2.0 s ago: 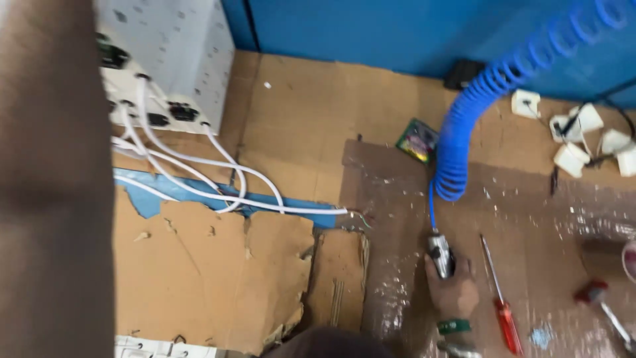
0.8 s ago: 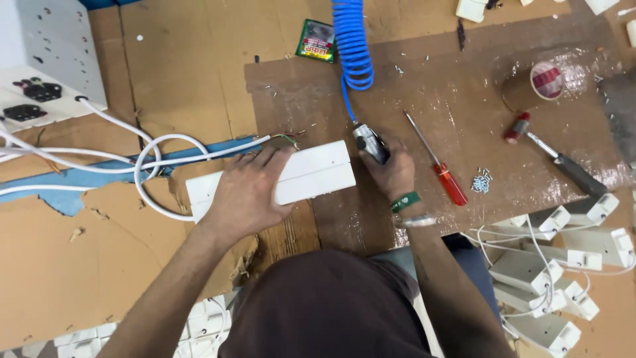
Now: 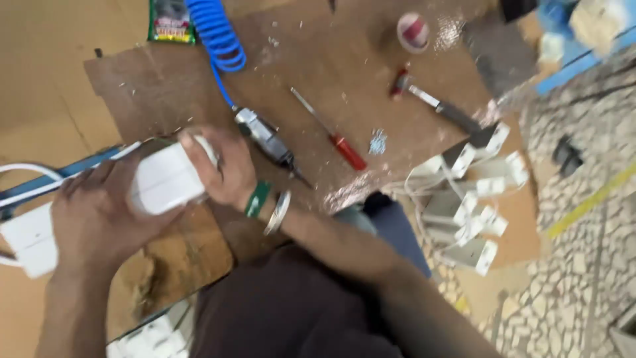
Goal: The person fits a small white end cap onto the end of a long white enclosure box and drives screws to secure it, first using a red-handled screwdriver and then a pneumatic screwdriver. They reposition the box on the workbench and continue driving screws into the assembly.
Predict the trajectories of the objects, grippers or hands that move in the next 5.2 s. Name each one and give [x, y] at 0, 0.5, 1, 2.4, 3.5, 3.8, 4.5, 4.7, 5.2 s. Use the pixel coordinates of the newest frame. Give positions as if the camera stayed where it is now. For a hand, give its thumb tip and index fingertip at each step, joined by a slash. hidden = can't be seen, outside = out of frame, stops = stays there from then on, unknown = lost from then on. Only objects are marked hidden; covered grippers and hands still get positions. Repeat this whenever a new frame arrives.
long white enclosure box with cable: [109, 204] [145, 226] [147, 226] [109, 228] [109, 228] [109, 228] [109, 228] [109, 228] [127, 225]
silver pneumatic screwdriver with blue coiled hose: [266, 141] [266, 141] [266, 141] [266, 141] [299, 115] [302, 119] [283, 121] [292, 113] [293, 98]
small silver screw: hidden hidden hidden hidden [206, 209] [213, 206] [211, 200] [215, 191] [207, 181]
left hand: [185, 213]/[147, 161] [211, 225]/[170, 179] [211, 225]/[168, 174] [168, 242]/[187, 217] [196, 219]/[208, 203] [200, 217]/[210, 200] [205, 210]/[209, 197] [208, 203]/[209, 179] [240, 210]/[196, 162]
right hand: [189, 153]/[189, 145] [357, 127]/[367, 122] [371, 139]/[374, 128] [263, 128]/[268, 109] [273, 113]/[273, 97] [266, 114]/[273, 80] [251, 129]/[252, 99] [251, 114]/[255, 86] [245, 104]/[258, 62]

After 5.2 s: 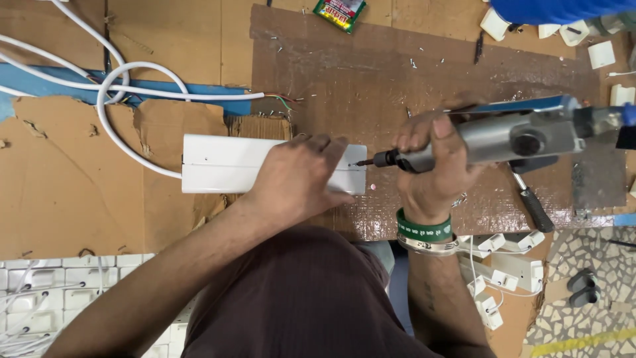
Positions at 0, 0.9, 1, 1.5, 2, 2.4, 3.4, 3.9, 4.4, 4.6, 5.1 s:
long white enclosure box with cable: [273, 166] [275, 166] [274, 166] [279, 167] [268, 163] [263, 168] [283, 167] [278, 160] [261, 161] [255, 168] [235, 170]
silver pneumatic screwdriver with blue coiled hose: [482, 139] [455, 150] [452, 149] [454, 158] [435, 142] [378, 157] [389, 116] [366, 122] [402, 102] [411, 85] [376, 121]
red-headed mallet with black grip: [525, 190] [525, 190] [525, 190] [525, 190] [525, 190] [525, 190] [525, 190] [533, 165] [498, 199] [280, 251] hidden
left hand: [349, 201]/[337, 142] [356, 199]/[332, 158] [356, 199]/[333, 156] [353, 205]/[352, 153] [363, 176]/[366, 142] [362, 176]/[360, 124] [379, 159]/[376, 120] [367, 161]/[366, 122] [383, 154]/[379, 100] [379, 151]/[380, 106] [372, 148]/[366, 114]
right hand: [437, 123]/[464, 94] [403, 133]/[424, 112] [404, 136]/[424, 116] [409, 142]/[430, 116] [367, 144]/[378, 130] [351, 161]/[380, 112] [468, 161]/[476, 155] [521, 171]/[528, 169] [509, 185]/[505, 200] [580, 220]/[576, 211] [217, 144]/[149, 105]

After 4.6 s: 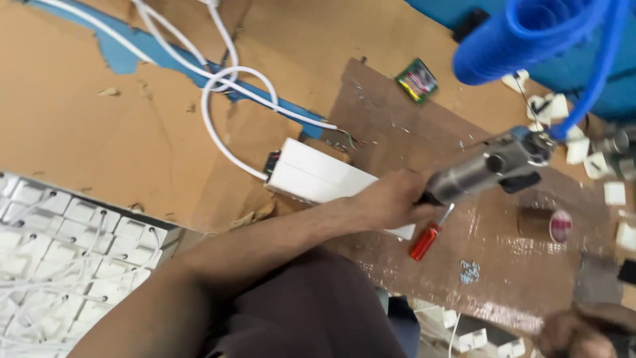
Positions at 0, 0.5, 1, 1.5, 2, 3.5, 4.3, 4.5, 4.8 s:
long white enclosure box with cable: [343, 189] [329, 183] [323, 182] [322, 181] [332, 184] [345, 192] stops
silver pneumatic screwdriver with blue coiled hose: [482, 169] [447, 186] [459, 184] [464, 178] [454, 173] [421, 157] [425, 160] [438, 165] [446, 169]
red-headed mallet with black grip: [516, 237] [155, 142] [143, 135] [172, 121] outside [416, 268] [469, 218] [482, 219] [482, 219]
left hand: [437, 210]/[448, 176] [433, 205]/[435, 178] [428, 207]/[438, 171] [426, 205]/[441, 170] [421, 208]/[432, 168] [422, 196]/[415, 182] [424, 200]/[419, 182] [415, 202]/[421, 183] [404, 212]/[418, 182]
right hand: [595, 315]/[591, 307] [370, 161]/[326, 117] [326, 138]/[290, 108] [328, 124]/[300, 94] outside [405, 263]/[390, 284] [441, 224]/[469, 220] [426, 197]/[451, 170] [409, 176]/[425, 168]

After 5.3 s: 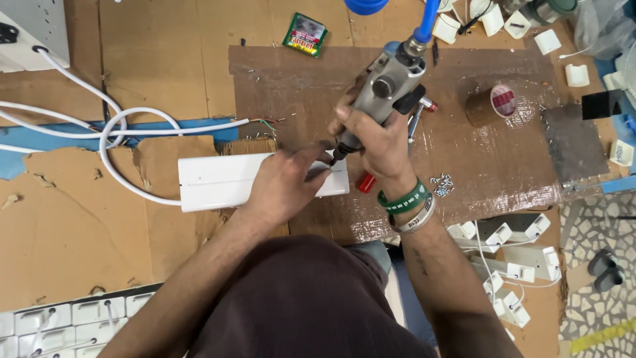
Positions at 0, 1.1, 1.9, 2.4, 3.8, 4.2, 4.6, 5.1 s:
silver pneumatic screwdriver with blue coiled hose: [381, 96] [356, 110] [365, 121] [370, 125] stops
left hand: [327, 173]/[324, 153] [339, 200]/[319, 163] [332, 175]/[325, 165] stops
right hand: [345, 115]/[350, 100] [316, 128]/[317, 109] [321, 136]/[329, 117] [325, 140]/[332, 125] [330, 134]/[336, 116] [327, 136]/[335, 120] [328, 135]/[334, 118] [328, 136]/[339, 119]

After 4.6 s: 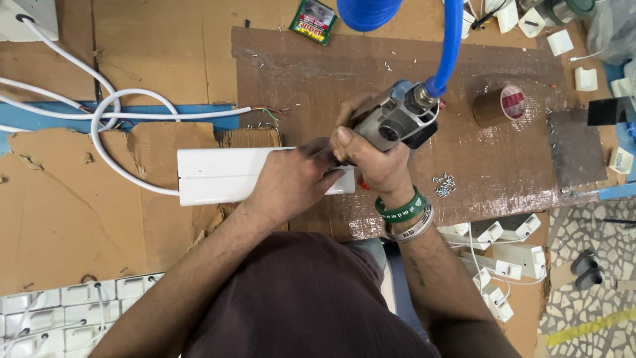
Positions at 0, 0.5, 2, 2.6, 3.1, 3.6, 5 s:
silver pneumatic screwdriver with blue coiled hose: [386, 123] [389, 124] [410, 119] [449, 119] [382, 152] [336, 144] [285, 136]
left hand: [340, 177]/[332, 156] [339, 177]/[332, 157] [317, 165]/[311, 149] [181, 244]/[190, 224] [228, 212]/[248, 199] [231, 216]/[254, 207] [227, 202]/[244, 187]
right hand: [341, 134]/[348, 115] [341, 135]/[353, 117] [363, 117]/[369, 108] [405, 102]/[416, 86] [328, 152]/[316, 131] [294, 145]/[281, 131] [259, 147]/[244, 133]

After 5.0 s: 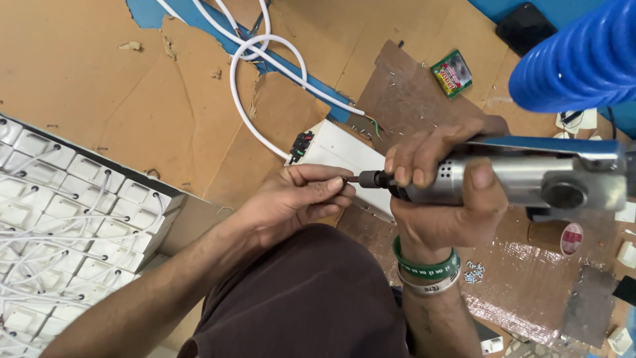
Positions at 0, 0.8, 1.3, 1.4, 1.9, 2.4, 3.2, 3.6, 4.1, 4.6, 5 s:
silver pneumatic screwdriver with blue coiled hose: [507, 177] [519, 170] [526, 167] [526, 170] [520, 191] [494, 162] [437, 145] [423, 149] [424, 139] [411, 157] [404, 150]
small silver screw: [345, 179] [346, 179] [351, 177] [350, 177] [348, 163] [340, 158] [323, 153] hidden hidden hidden hidden
left hand: [333, 182]/[348, 178] [340, 183]/[362, 167] [344, 183]/[348, 176] [345, 183]/[346, 175] [355, 180]/[345, 136] [353, 173]/[344, 134] [343, 166]/[343, 137] [337, 160]/[326, 146] stops
right hand: [482, 172]/[451, 150] [529, 158]/[475, 138] [539, 156]/[484, 137] [541, 157]/[484, 138] [492, 170]/[468, 146] [469, 142]/[450, 124] [401, 129]/[397, 112] [363, 129]/[372, 114] [363, 125]/[370, 113] [351, 136]/[362, 125] [343, 136]/[352, 124]

